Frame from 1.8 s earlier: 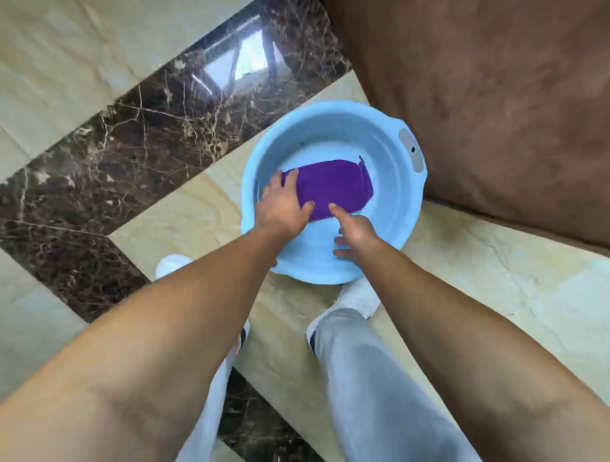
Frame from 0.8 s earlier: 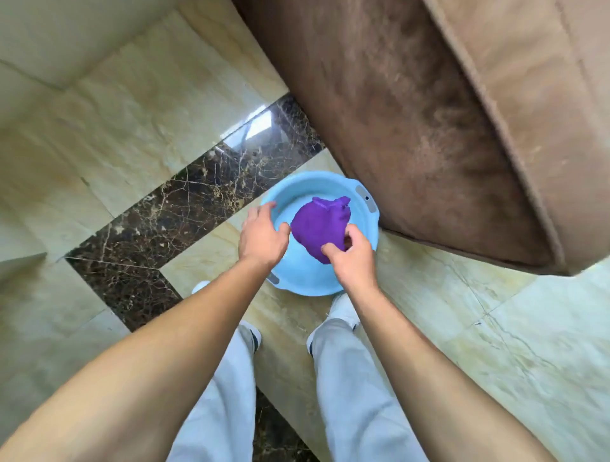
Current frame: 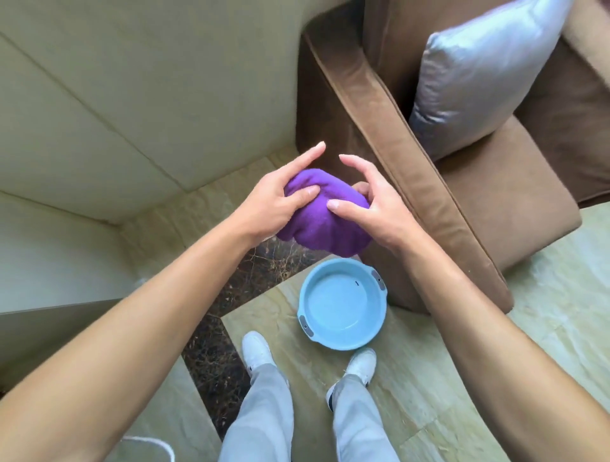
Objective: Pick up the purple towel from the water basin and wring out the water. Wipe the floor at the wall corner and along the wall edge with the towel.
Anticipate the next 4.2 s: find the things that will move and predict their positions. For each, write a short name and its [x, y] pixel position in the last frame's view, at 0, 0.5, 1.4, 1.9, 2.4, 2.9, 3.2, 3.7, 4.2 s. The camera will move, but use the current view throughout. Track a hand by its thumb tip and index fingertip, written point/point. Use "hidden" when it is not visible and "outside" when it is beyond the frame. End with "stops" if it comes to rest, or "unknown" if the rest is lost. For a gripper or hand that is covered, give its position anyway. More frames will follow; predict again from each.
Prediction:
purple towel: [323, 213] [262, 168] [267, 149] [280, 178] [276, 172] [275, 166] [276, 158] [277, 159] [247, 174]
left hand: [316, 191]/[323, 149] [245, 163]/[237, 124] [267, 158]/[251, 134] [278, 185]/[267, 168] [274, 180]/[262, 163] [253, 197]/[237, 182] [254, 198]/[235, 183] [247, 204]/[224, 190] [247, 205]/[224, 190]
right hand: [330, 207]/[340, 161] [273, 164]/[310, 121] [283, 138]/[281, 123] [288, 170]/[286, 163] [286, 162]/[282, 154] [268, 172]/[280, 158] [268, 164]/[282, 151] [272, 166]/[283, 150] [241, 182]/[251, 166]

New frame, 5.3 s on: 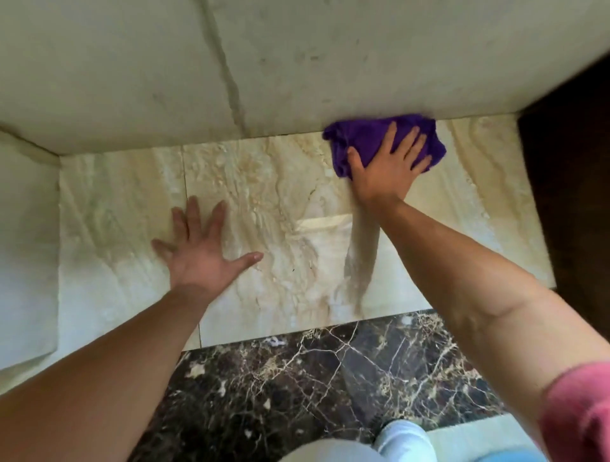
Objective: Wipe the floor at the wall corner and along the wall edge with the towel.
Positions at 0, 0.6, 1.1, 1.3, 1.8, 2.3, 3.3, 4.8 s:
purple towel: [381, 143] [288, 160] [180, 168] [177, 169] [147, 166] [99, 194] [67, 194] [78, 286]
left hand: [260, 254]/[220, 206] [221, 273]/[170, 223] [204, 284]/[160, 232] [205, 283]/[157, 232] [169, 328]/[112, 288] [165, 335]/[104, 291] [167, 337]/[108, 294] outside
right hand: [354, 149]/[396, 130] [286, 177]/[308, 136] [168, 188]/[194, 149] [181, 184]/[196, 142] [126, 209]/[141, 167] [100, 230]/[97, 198] [94, 202]/[52, 160] [70, 309]/[57, 254]

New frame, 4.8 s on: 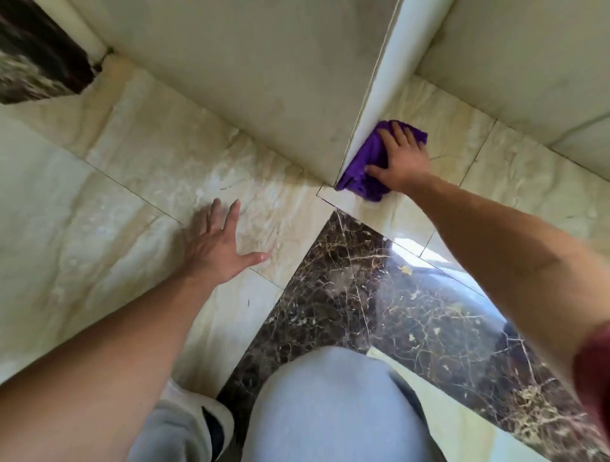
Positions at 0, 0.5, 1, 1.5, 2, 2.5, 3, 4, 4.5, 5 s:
purple towel: [378, 160] [331, 203] [328, 212] [282, 181] [261, 173] [199, 127] [157, 103] [110, 73] [108, 72] [83, 109]
left hand: [269, 254]/[235, 200] [254, 250]/[227, 200] [233, 251]/[226, 213] [232, 251]/[230, 209] [176, 235]/[156, 193] [145, 214]/[107, 183] [143, 218]/[94, 177] [104, 189]/[62, 144] [90, 187]/[56, 151] [88, 185]/[52, 149]
right hand: [365, 170]/[383, 132] [312, 211]/[345, 180] [335, 245]/[321, 220] [256, 198]/[267, 174] [264, 199]/[251, 178] [207, 158]/[194, 138] [163, 130]/[151, 110] [102, 98]/[103, 77] [100, 91]/[100, 58] [80, 130]/[71, 102]

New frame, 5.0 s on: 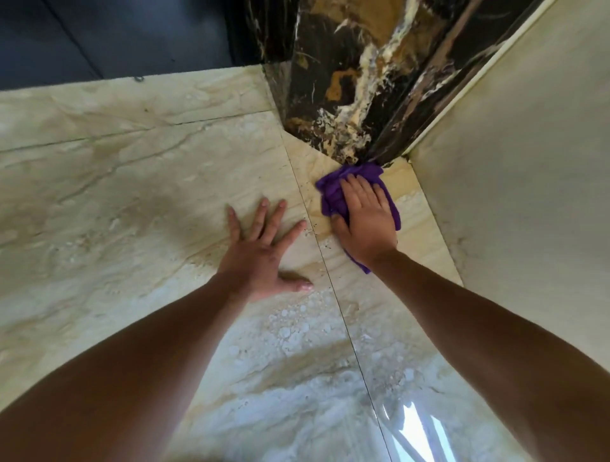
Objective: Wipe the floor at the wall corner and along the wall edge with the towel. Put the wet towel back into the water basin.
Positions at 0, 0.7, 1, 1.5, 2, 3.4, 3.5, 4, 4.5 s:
purple towel: [355, 198] [279, 154] [331, 178] [396, 184] [435, 272] hidden hidden hidden hidden
right hand: [337, 214]/[347, 181] [267, 171]/[266, 134] [325, 204]/[319, 172] [377, 191]/[390, 167] [426, 297]/[433, 273] unknown

